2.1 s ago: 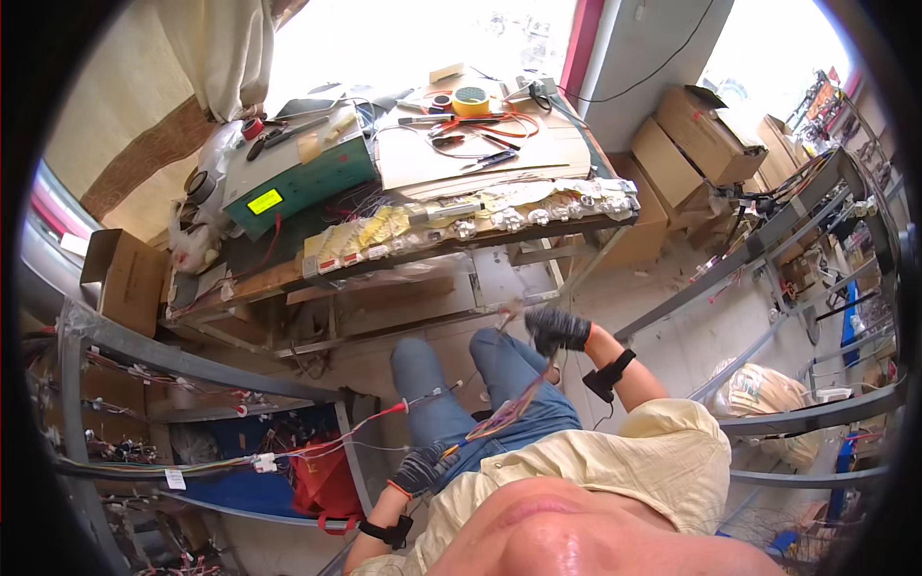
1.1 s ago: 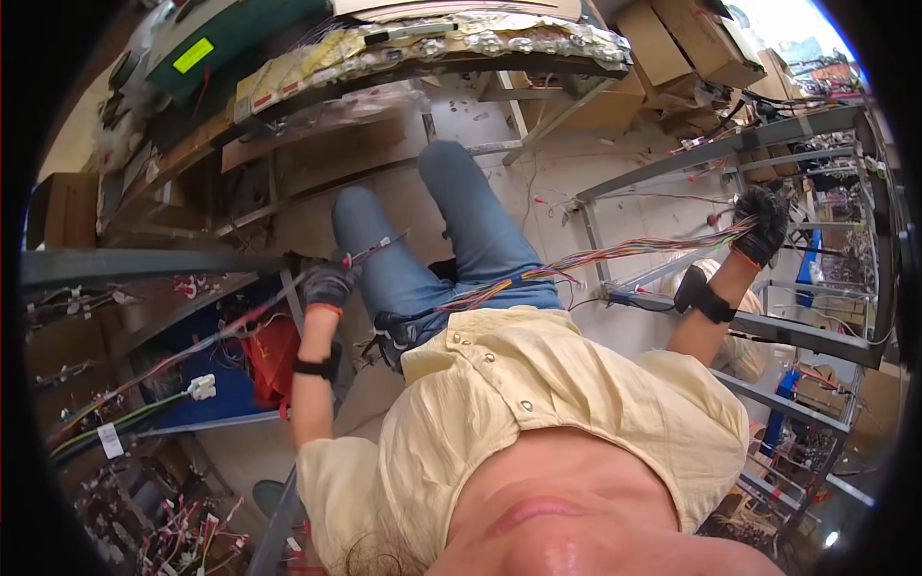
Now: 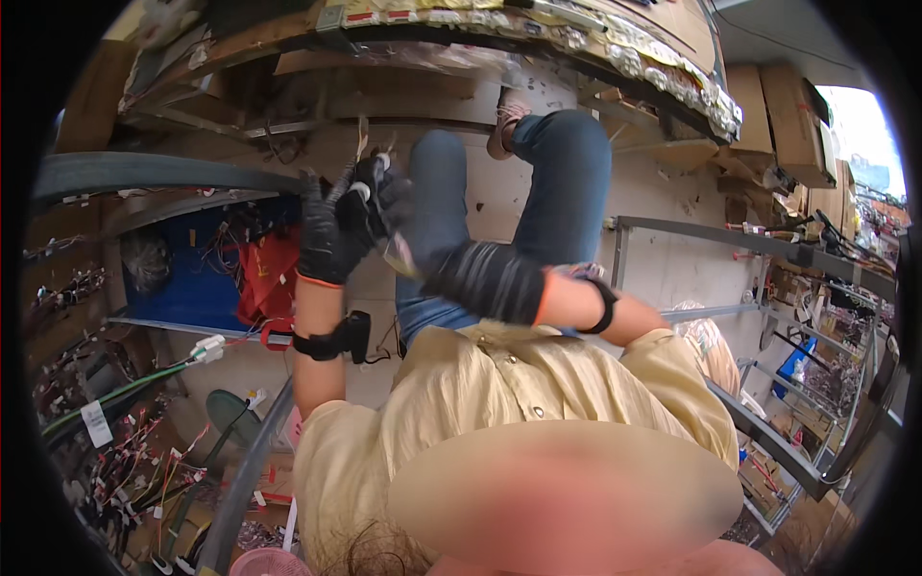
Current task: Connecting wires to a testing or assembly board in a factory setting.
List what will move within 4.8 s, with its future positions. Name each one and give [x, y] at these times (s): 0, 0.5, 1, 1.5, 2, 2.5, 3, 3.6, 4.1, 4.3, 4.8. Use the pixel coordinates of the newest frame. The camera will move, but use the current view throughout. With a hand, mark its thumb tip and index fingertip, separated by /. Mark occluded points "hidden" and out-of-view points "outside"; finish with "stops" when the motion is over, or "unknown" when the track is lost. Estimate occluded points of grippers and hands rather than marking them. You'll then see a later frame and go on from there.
multicolored wire harness with connectors: [403, 259] [375, 302] [364, 267] [364, 255] [367, 245] [392, 234] [422, 204] [423, 204] [437, 218] [444, 218] [473, 216]
left hand: [318, 170]/[375, 158] [332, 281]/[333, 232] [351, 276]/[342, 227] [340, 248]/[333, 219] [340, 241]/[333, 219] [372, 237]/[364, 212] [399, 191]/[396, 175] [390, 181]/[392, 170] [400, 182]/[400, 167] [403, 182]/[404, 167] [405, 172]/[425, 157]
right hand: [437, 288]/[430, 289] [412, 110]/[399, 95] [372, 71]/[361, 51] [379, 68]/[366, 51] [371, 56]/[362, 41] [389, 81]/[375, 76] [404, 42]/[403, 46] [410, 81]/[408, 53] [453, 41]/[447, 45] [456, 37]/[451, 46] [471, 77]/[453, 71]

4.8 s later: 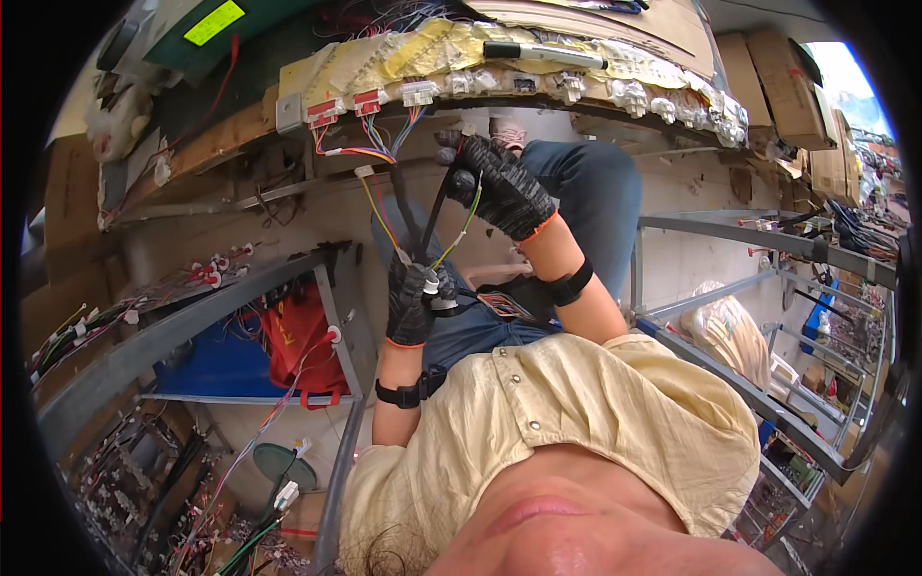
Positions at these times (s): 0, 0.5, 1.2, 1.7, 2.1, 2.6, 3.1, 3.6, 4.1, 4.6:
multicolored wire harness with connectors: [493, 302] [500, 243] [517, 239] [520, 230] [532, 238] [588, 285] [581, 264] [558, 256] [594, 188] [600, 175]
left hand: [414, 263]/[429, 235] [389, 250]/[398, 242] [500, 242]/[501, 220] [487, 240]/[472, 208] [540, 303]/[557, 285] [626, 317]/[615, 307] [537, 277]/[539, 282] [511, 255]/[520, 243] [545, 144]/[569, 162] [560, 126]/[589, 147]
right hand: [462, 148]/[440, 141] [453, 116]/[450, 126] [508, 143]/[495, 138] [525, 106]/[509, 113] [533, 92]/[521, 109] [668, 301]/[639, 277] [542, 321]/[531, 300] [595, 247]/[593, 237] [626, 151]/[630, 143] [621, 155]/[617, 155]

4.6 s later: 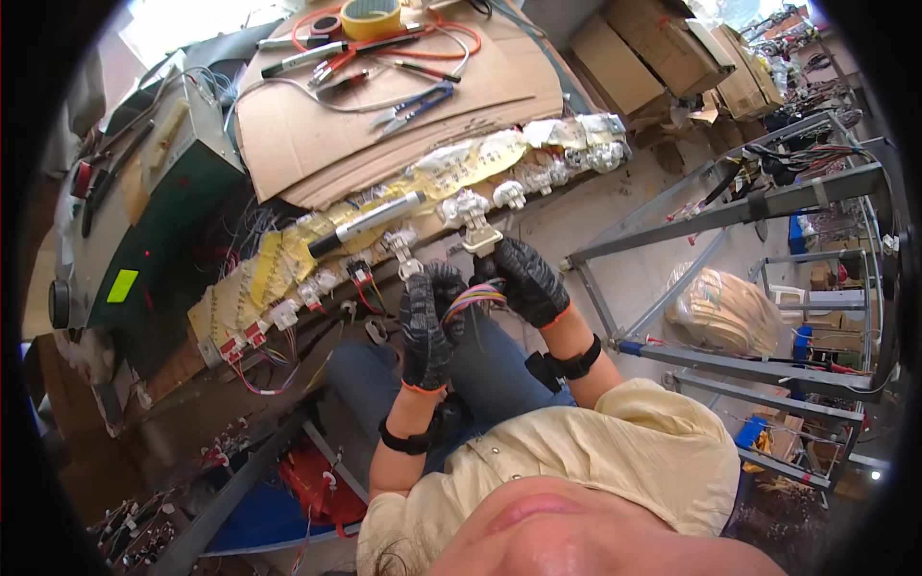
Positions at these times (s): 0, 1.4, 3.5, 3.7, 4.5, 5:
multicolored wire harness with connectors: [473, 298] [453, 326] [454, 300] [453, 307] [517, 313] [480, 313]
left hand: [413, 276]/[450, 278] [574, 350]/[548, 312] [522, 238]/[501, 227] [521, 250]/[501, 224] [513, 214]/[524, 223] [537, 224]/[520, 224]
right hand: [488, 264]/[487, 263] [534, 337]/[512, 321] [556, 212]/[549, 202] [557, 211]/[549, 203] [543, 203]/[544, 194] [546, 233]/[530, 228]

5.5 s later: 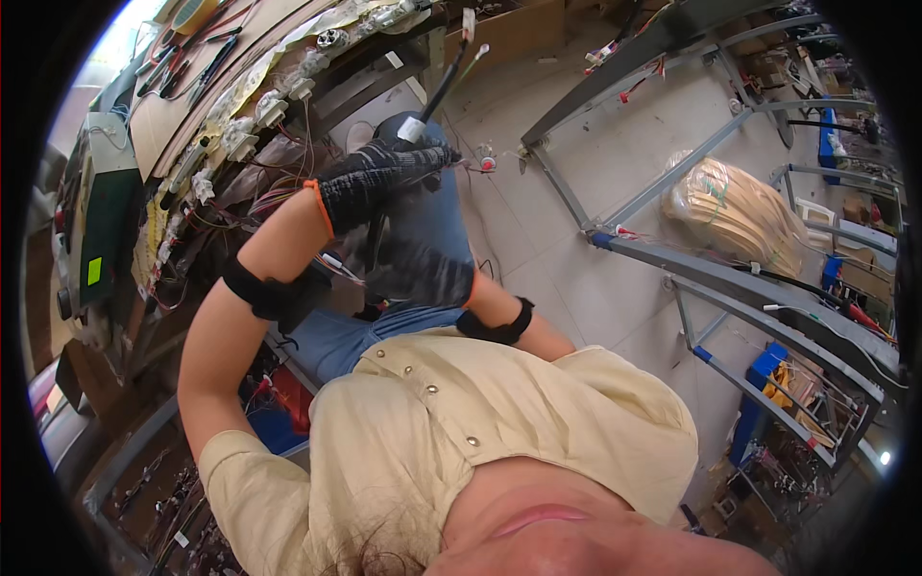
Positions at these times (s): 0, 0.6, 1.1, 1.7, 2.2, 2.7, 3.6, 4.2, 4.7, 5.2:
multicolored wire harness with connectors: [346, 245] [385, 238] [320, 198] [312, 178] [308, 176] [307, 188] [301, 170] stops
left hand: [435, 159]/[442, 156] [466, 161]/[481, 149] [437, 210]/[444, 200] [398, 188]/[398, 173] [386, 192]/[386, 172] [385, 184]/[384, 162] [402, 205]/[400, 175] [428, 181]/[445, 146] [424, 169]/[436, 138] [423, 164]/[432, 130]
right hand: [381, 254]/[363, 232] [390, 335]/[366, 329] [479, 114]/[471, 120] [459, 36]/[456, 35] [449, 21]/[434, 30] [427, 78]/[418, 79] [405, 51]/[390, 44] [397, 60]/[392, 69] [388, 51]/[380, 59] [382, 43]/[373, 52]

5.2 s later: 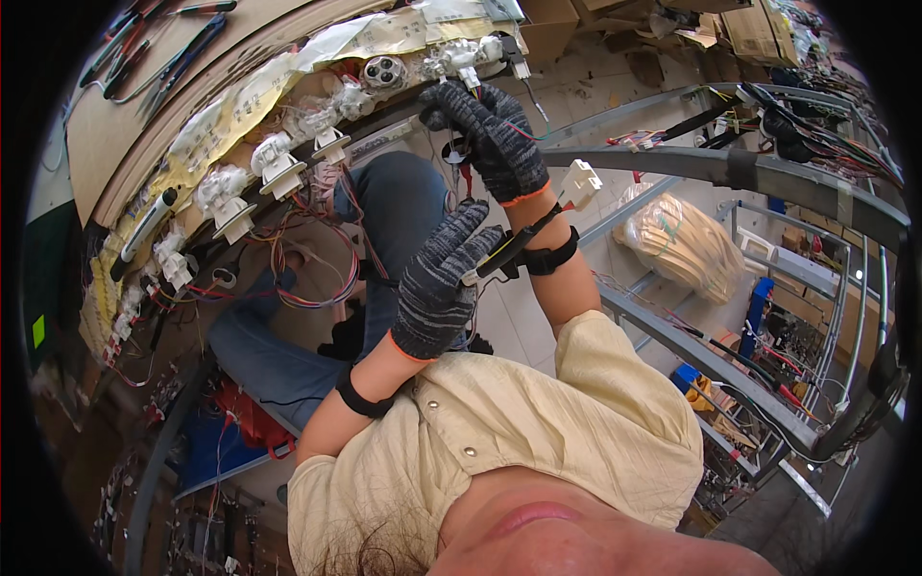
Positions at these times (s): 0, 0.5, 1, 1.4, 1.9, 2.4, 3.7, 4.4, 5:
multicolored wire harness with connectors: [317, 264] [316, 263] [309, 256] [307, 279] [293, 273] [285, 269] [296, 245] [289, 271] [294, 271]
left hand: [469, 265]/[493, 236] [427, 274]/[439, 248] [343, 284]/[350, 264] [365, 266]/[375, 262] [367, 245]/[362, 220] [387, 234]/[389, 196] [233, 316]/[234, 308] [176, 285]/[180, 288] [163, 278]/[171, 274]
right hand: [449, 93]/[429, 97] [450, 87]/[428, 92] [481, 98]/[465, 98] [474, 96]/[469, 91] [388, 135]/[375, 138] [447, 111]/[414, 105] [400, 69]/[384, 34] [420, 59]/[416, 30] [417, 60]/[416, 31]

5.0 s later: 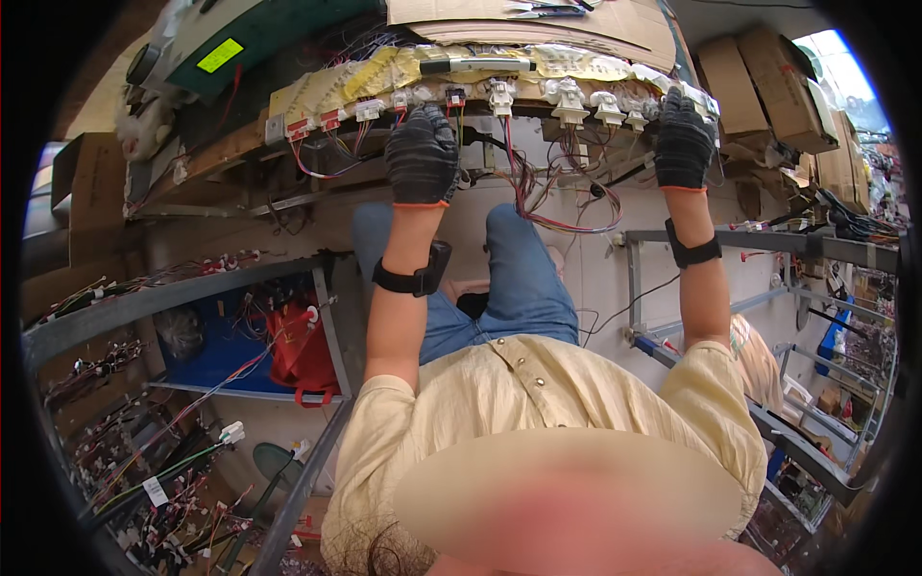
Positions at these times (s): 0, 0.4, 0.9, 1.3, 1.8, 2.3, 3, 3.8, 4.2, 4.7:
multicolored wire harness with connectors: [547, 187] [532, 184] [518, 174] [509, 184] [507, 174] [503, 175] stops
left hand: [440, 115]/[436, 122] [441, 150]/[422, 142] [402, 217]/[391, 200] [368, 213]/[370, 201] [328, 197]/[350, 192] [338, 174]/[346, 151] [348, 153]/[349, 142] [322, 157]/[329, 146] [302, 158]/[309, 151] [305, 153]/[304, 143]
right hand: [673, 111]/[678, 95] [676, 123]/[678, 98] [671, 110]/[677, 98] [572, 170]/[563, 149] [367, 152]/[365, 135] [374, 141]/[369, 132] [368, 143]/[360, 133] [375, 137]/[371, 130] stops

